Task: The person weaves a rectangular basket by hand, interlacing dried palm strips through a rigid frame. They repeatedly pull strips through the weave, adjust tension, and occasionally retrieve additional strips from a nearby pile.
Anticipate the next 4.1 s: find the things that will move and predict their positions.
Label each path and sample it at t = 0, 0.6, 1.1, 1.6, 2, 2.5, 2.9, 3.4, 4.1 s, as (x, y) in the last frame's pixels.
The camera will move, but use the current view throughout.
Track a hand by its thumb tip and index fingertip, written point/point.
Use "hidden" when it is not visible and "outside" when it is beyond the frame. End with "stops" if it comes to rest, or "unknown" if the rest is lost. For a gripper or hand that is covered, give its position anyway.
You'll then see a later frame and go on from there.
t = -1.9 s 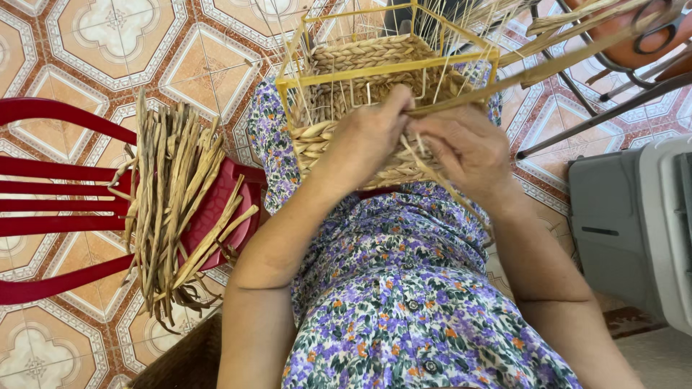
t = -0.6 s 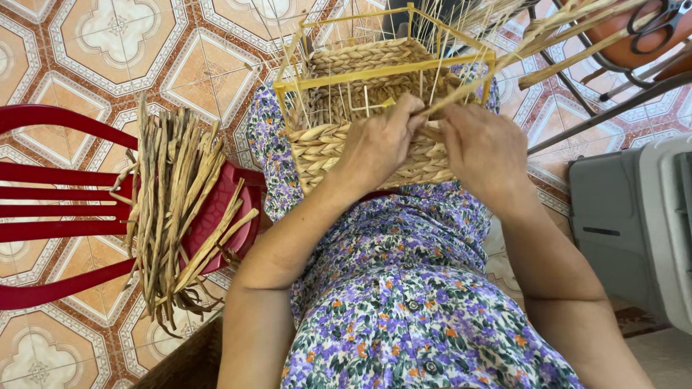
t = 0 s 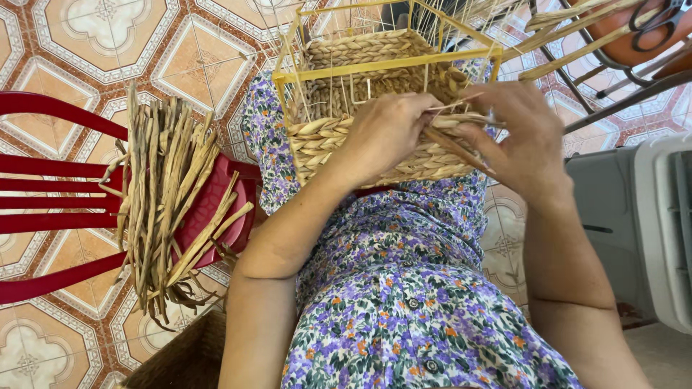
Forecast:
thin pale palm strip: (465, 119) (497, 124) (482, 119) (484, 108) (483, 111) (480, 110) (478, 109) (482, 108) (486, 114)
left hand: (437, 112)/(443, 108) (411, 100)/(405, 67) (184, 128)/(185, 123) (154, 189)/(149, 185) (197, 160)/(195, 164) (244, 201)/(219, 196) (249, 226)/(215, 179) (149, 151)/(142, 140) (416, 180)/(420, 188)
right hand: (461, 130)/(476, 101) (538, 93)/(544, 92) (503, 126)/(504, 125) (508, 114)/(508, 110) (504, 111)/(508, 107) (498, 114)/(503, 110) (502, 117)/(506, 113) (504, 117)/(506, 112) (429, 178)/(419, 160)

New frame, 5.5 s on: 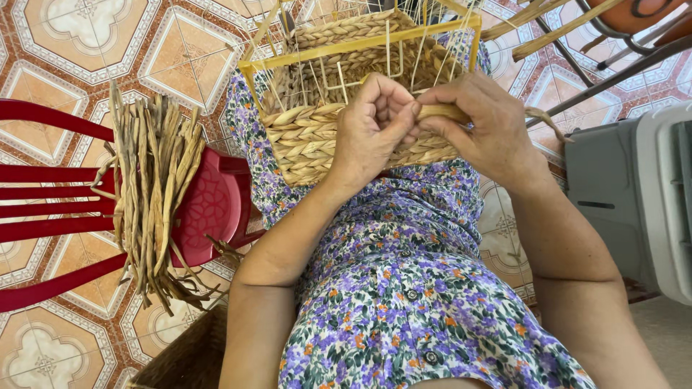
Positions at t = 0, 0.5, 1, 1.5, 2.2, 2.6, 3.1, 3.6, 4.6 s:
long tan palm strip: (454, 111) (534, 101) (527, 114) (442, 106) (460, 148) (458, 154) (442, 125) (612, 68) (608, 28)
brown palm strip: (446, 132) (446, 132) (438, 129) (431, 127) (486, 70) (467, 98) (506, 98) (511, 109) (520, 131)
thin pale palm strip: (463, 118) (463, 118) (463, 118) (463, 118) (463, 118) (463, 118) (463, 118) (463, 118) (504, 153)
left hand: (417, 105)/(411, 100) (410, 101)/(410, 87) (405, 123)/(401, 117) (414, 84)/(414, 75) (419, 98)/(422, 94) (442, 90)/(447, 86) (430, 90)/(426, 68) (455, 100)/(448, 101) (447, 84)/(444, 77)
right hand: (428, 122)/(434, 100) (432, 97)/(436, 84) (416, 109)/(418, 85) (448, 141)/(462, 126) (448, 85)/(453, 79) (482, 108)/(497, 79) (445, 155)/(466, 133) (492, 93)/(505, 93) (497, 72)/(492, 68)

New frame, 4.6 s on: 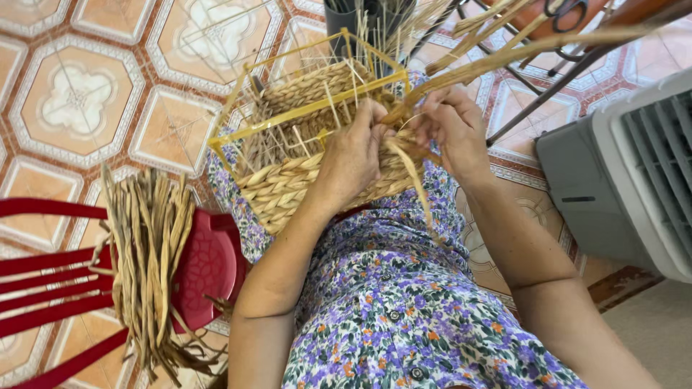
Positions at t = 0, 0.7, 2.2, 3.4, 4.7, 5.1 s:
long tan palm strip: (503, 58) (509, 129) (442, 167) (442, 167) (497, 190) (418, 29)
brown palm strip: (429, 156) (429, 156) (397, 62) (463, 105) (375, 142) (387, 135)
thin pale palm strip: (416, 182) (416, 184) (425, 52) (434, 74) (343, 184) (345, 171)
left hand: (385, 123)/(382, 117) (397, 117)/(401, 107) (401, 119)/(390, 111) (391, 117)/(389, 100) (406, 121)/(409, 106) (399, 116)/(392, 87)
right hand: (429, 104)/(423, 102) (432, 121)/(440, 115) (402, 100)/(403, 84) (460, 90)/(453, 92) (417, 102)/(422, 94) (413, 97)/(410, 84)

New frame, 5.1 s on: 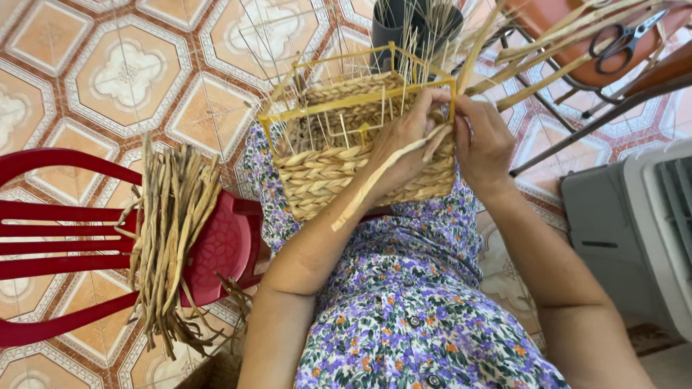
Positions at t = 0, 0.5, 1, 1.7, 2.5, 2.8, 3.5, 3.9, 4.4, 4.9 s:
long tan palm strip: (476, 49) (480, 25) (464, 68) (378, 208) (383, 234) (386, 226) (342, 255) (347, 185) (508, 71) (340, 148)
brown palm strip: (435, 143) (450, 158) (462, 166) hidden hidden hidden hidden hidden hidden hidden
thin pale palm strip: (381, 173) (398, 186) (434, 210) (373, 161) (375, 119) (337, 151) hidden hidden hidden hidden
left hand: (442, 129)/(440, 100) (445, 120)/(440, 93) (441, 147)/(432, 119) (380, 214)/(374, 230) (453, 146)/(454, 139) (418, 136)/(416, 109) (422, 176)/(428, 124) (389, 123)/(402, 135) (427, 123)/(431, 120) (375, 147)/(370, 143)
right hand: (458, 112)/(458, 99) (452, 142)/(462, 117) (445, 138)/(450, 124) (453, 129)/(450, 117) (454, 118)/(450, 115) (443, 129)/(436, 117) (449, 116)/(455, 103) (422, 132)/(424, 119) (445, 121)/(443, 114) (425, 124)/(425, 121)

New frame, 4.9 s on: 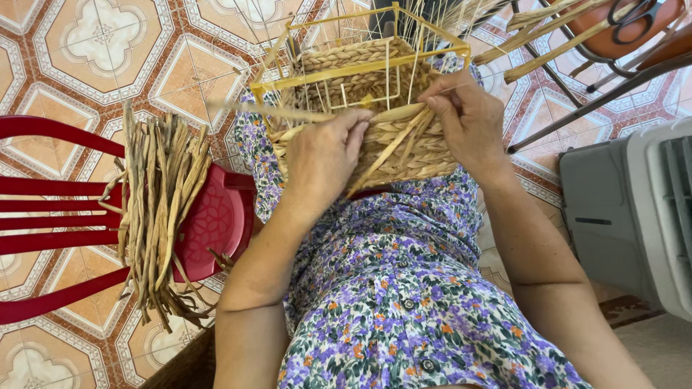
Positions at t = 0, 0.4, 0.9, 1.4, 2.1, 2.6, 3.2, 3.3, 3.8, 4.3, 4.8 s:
long tan palm strip: (335, 119) (326, 124) (354, 93) (362, 129) (372, 175) (354, 151) (331, 120) (351, 120) (303, 141) (316, 137) (334, 118)
left hand: (374, 118)/(368, 114) (407, 139)/(392, 123) (391, 139)/(373, 113) (413, 95)/(408, 88) (350, 129)/(349, 112) (379, 133)/(379, 112) (376, 115)/(388, 92) (383, 114)/(394, 98) (358, 132)/(341, 104) (300, 138)/(284, 103) (336, 117)/(325, 109)
right hand: (429, 93)/(429, 89) (450, 83)/(453, 79) (415, 104)/(420, 93) (429, 100)/(429, 87) (409, 98)/(413, 93) (418, 97)/(418, 87) (401, 106)/(403, 97) (407, 104)/(406, 96) (389, 108)/(385, 101) (390, 103)/(396, 100) (370, 114)/(370, 103)

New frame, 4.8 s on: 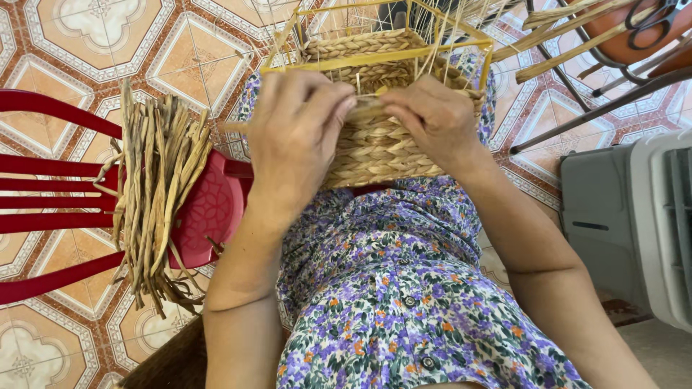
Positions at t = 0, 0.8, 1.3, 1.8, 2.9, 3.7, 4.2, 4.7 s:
woven basket with yellow frame: (378, 99) (385, 93) (386, 92) (382, 94) (380, 97) (375, 103) (391, 106) (388, 105)
long tan palm strip: (351, 108) (360, 166) (357, 186) stops
pale flat palm strip: hidden hidden hidden hidden hidden hidden (107, 240) (97, 166)
left hand: (354, 107)/(343, 98) (377, 112)/(375, 102) (386, 107)/(378, 103) (381, 106)/(377, 102) (330, 106)/(316, 94) (219, 137)/(213, 127) (147, 187)/(126, 185) (103, 178)/(104, 174)
right hand: (385, 106)/(386, 95) (420, 123)/(400, 103) (398, 103)/(406, 81) (396, 105)/(401, 96) (415, 329)/(377, 315) (464, 138)/(460, 125) (427, 113)/(418, 106) (427, 114)/(421, 105)

